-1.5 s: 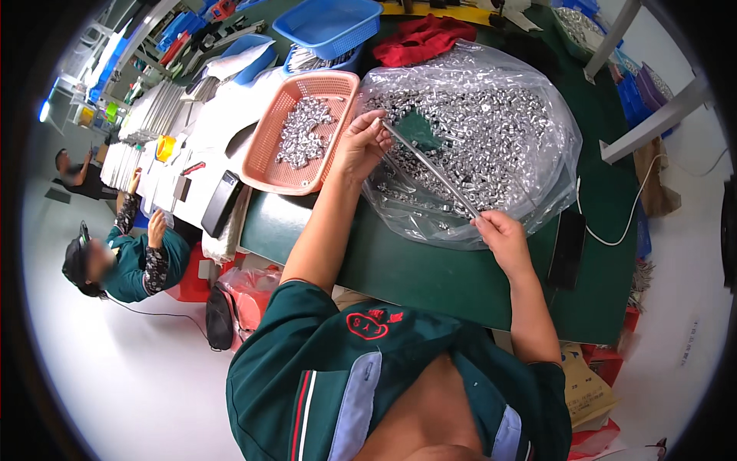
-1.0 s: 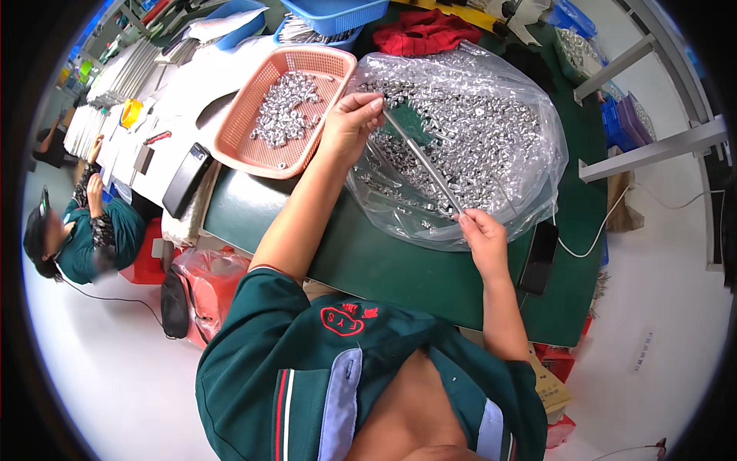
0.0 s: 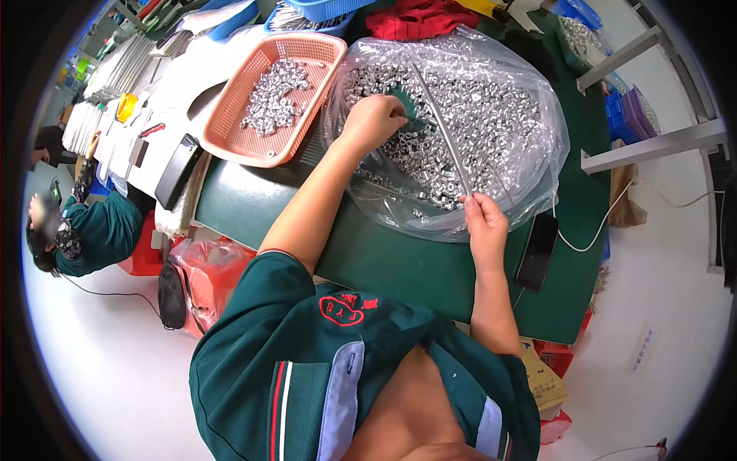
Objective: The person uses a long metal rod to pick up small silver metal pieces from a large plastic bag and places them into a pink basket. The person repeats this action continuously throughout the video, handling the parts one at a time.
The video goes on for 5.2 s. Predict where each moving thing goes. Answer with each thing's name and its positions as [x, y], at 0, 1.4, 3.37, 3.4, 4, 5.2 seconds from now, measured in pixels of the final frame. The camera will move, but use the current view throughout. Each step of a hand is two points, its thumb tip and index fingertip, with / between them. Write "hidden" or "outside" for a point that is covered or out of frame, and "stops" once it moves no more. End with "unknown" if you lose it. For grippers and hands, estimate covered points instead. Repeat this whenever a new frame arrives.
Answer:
long metal rod: [444, 133] [428, 147] [420, 146] [421, 147] [435, 136] [422, 146]
left hand: [402, 122]/[399, 112] [380, 82]/[381, 81] [371, 87]/[381, 83] [371, 87]/[381, 83] [399, 116]/[397, 113] [372, 88]/[378, 82]

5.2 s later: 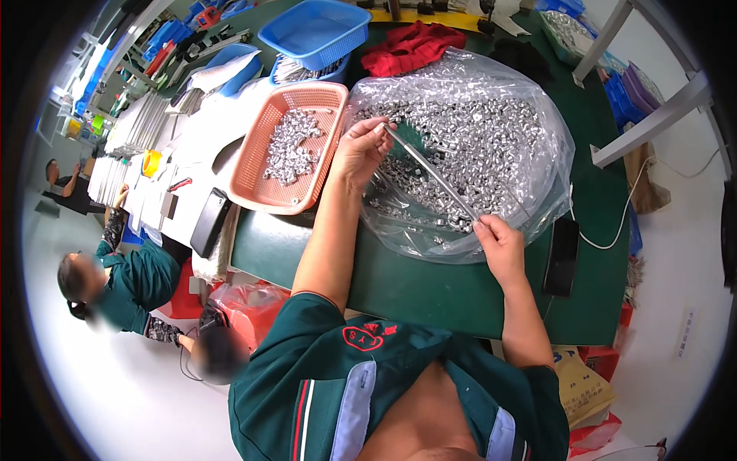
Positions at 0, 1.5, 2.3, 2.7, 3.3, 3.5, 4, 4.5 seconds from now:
long metal rod: [434, 174] [434, 172] [447, 163] [446, 165] [438, 174] [443, 175] [447, 163] [448, 166]
left hand: [379, 127]/[383, 120] [376, 124]/[384, 120] [422, 162]/[417, 153] [385, 129]/[388, 128] [383, 125]/[381, 125] [395, 133]/[396, 121] [414, 177]/[414, 166] [390, 134]/[393, 129]

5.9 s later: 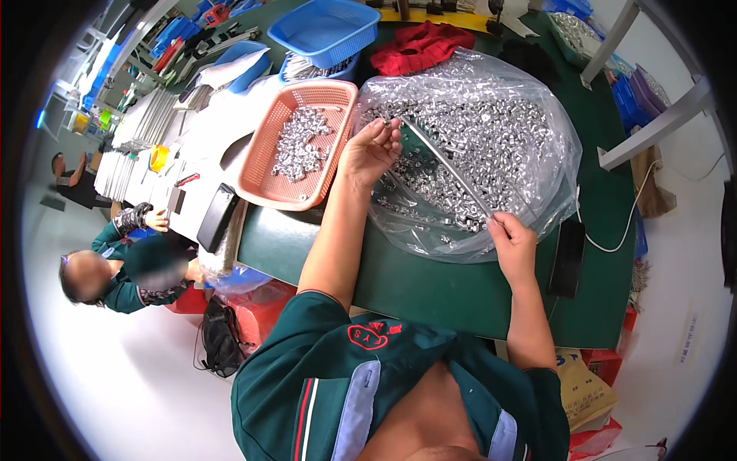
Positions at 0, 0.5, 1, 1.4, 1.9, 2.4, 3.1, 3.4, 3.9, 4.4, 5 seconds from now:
long metal rod: [449, 167] [445, 167] [444, 167] [445, 166] [448, 166] [444, 169] [446, 174] [442, 177] [438, 177] [441, 176] [446, 177]
left hand: [376, 123]/[380, 122] [376, 122]/[383, 114] [372, 122]/[382, 115] [378, 121]/[387, 118] [379, 124]/[383, 124] [379, 127]/[388, 124] [391, 127]/[395, 122] [388, 129]/[392, 127] [380, 123]/[398, 117] [388, 121]/[398, 122] [395, 121]/[404, 127]
right hand: [490, 222]/[492, 217] [489, 223]/[490, 217] [488, 225]/[489, 220] [488, 224]/[490, 219] [489, 222]/[489, 218] [487, 223]/[488, 218] [486, 224]/[490, 219] [484, 226]/[488, 220] [482, 230]/[474, 238] [480, 227]/[475, 232] [483, 226]/[487, 231]

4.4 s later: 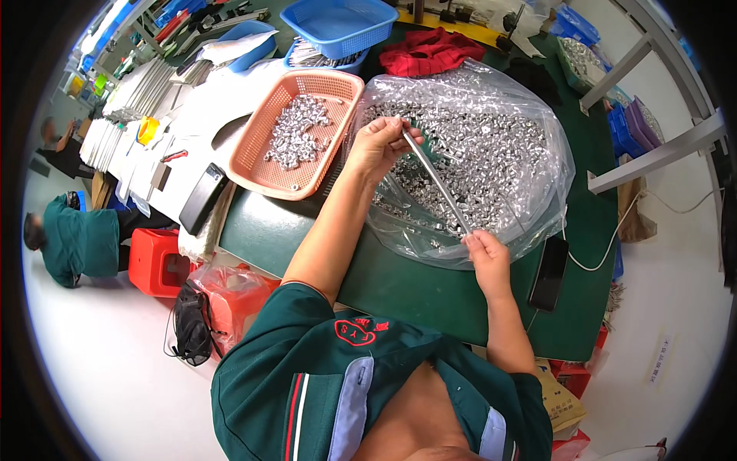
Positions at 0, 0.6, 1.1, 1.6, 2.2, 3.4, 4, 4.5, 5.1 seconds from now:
long metal rod: [439, 182] [443, 184] [438, 185] [446, 193] [447, 206] [508, 158] [518, 165] [532, 166] [514, 176]
small silver metal piece: [402, 124] [407, 127] [402, 127] [414, 133] [420, 134] [413, 151] [426, 166] [426, 171] [424, 179]
left hand: [394, 120]/[404, 123] [400, 122]/[408, 129] [398, 122]/[404, 130] [411, 127]/[416, 135] [412, 125]/[428, 139] [406, 141]/[420, 151] [417, 160]/[432, 162] [421, 168]/[435, 172] [418, 168]/[433, 177]
right hand: [470, 235]/[464, 240] [474, 235]/[477, 240] [467, 237]/[471, 240] [470, 248]/[470, 256] [469, 267]/[461, 282] [510, 218]/[514, 235] [511, 232]/[509, 237] [522, 230]/[519, 233] [510, 245]/[507, 247]

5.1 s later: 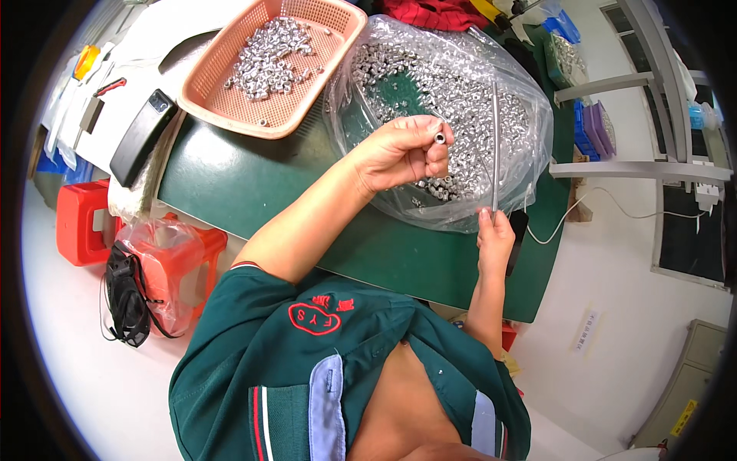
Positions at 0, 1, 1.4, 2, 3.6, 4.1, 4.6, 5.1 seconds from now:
long metal rod: [496, 148] [459, 203] [454, 207] [442, 201] [362, 168] [486, 149] [468, 151] [428, 176]
small silver metal piece: [440, 138] [422, 131] [413, 133] [410, 133] [308, 40] hidden hidden hidden
left hand: [437, 125]/[449, 138] [415, 115]/[423, 134] [406, 120]/[416, 137] [411, 128]/[411, 134] [287, 29]/[313, 47] [413, 129]/[407, 124] [403, 131]/[406, 124] [391, 102]/[396, 98]
right hand: [482, 211]/[478, 213] [472, 273]/[460, 274] [469, 277]/[458, 279] [463, 270]/[457, 271] [398, 260]/[388, 268] [470, 222]/[458, 228] [453, 220]/[448, 226] [453, 242]/[449, 241]

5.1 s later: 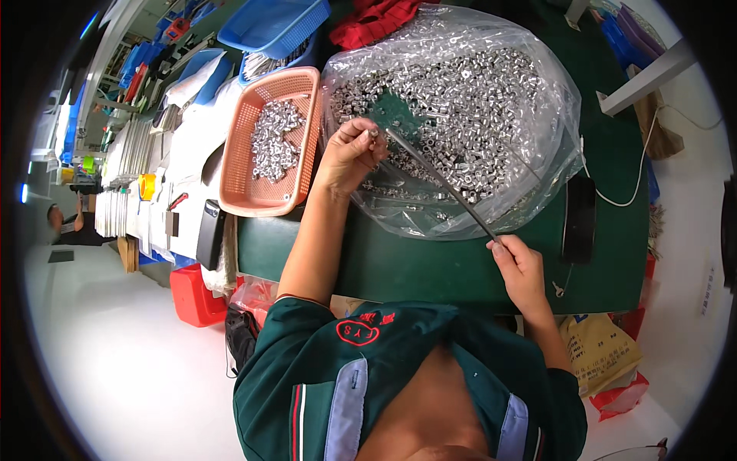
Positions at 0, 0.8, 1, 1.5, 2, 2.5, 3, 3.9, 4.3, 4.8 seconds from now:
long metal rod: [446, 184] [444, 178] [443, 179] [452, 178] [447, 177] [463, 145] [458, 160] [439, 194] [450, 167] [455, 173]
small silver metal piece: [373, 133] [366, 127] [370, 130] [384, 127] [450, 177] [501, 222] [496, 232] [493, 247] [494, 238] [495, 241]
small silver metal piece: hidden hidden hidden hidden hidden hidden [404, 140] [380, 143] [491, 232] [492, 235]
left hand: [365, 137]/[371, 129] [350, 129]/[364, 121] [357, 131]/[371, 125] [379, 123]/[379, 118] [418, 146]/[416, 139] [418, 153]/[422, 144] [401, 145]/[406, 133] [371, 140]/[378, 139] [401, 151]/[403, 143] [405, 159]/[409, 151]
right hand: [494, 246]/[494, 245] [491, 244]/[489, 243] [491, 245]/[489, 244] [509, 238]/[510, 233] [494, 248]/[484, 255] [501, 229]/[490, 235] [496, 238]/[487, 243] [495, 252]/[494, 251] [491, 244]/[486, 244] [494, 248]/[489, 248]

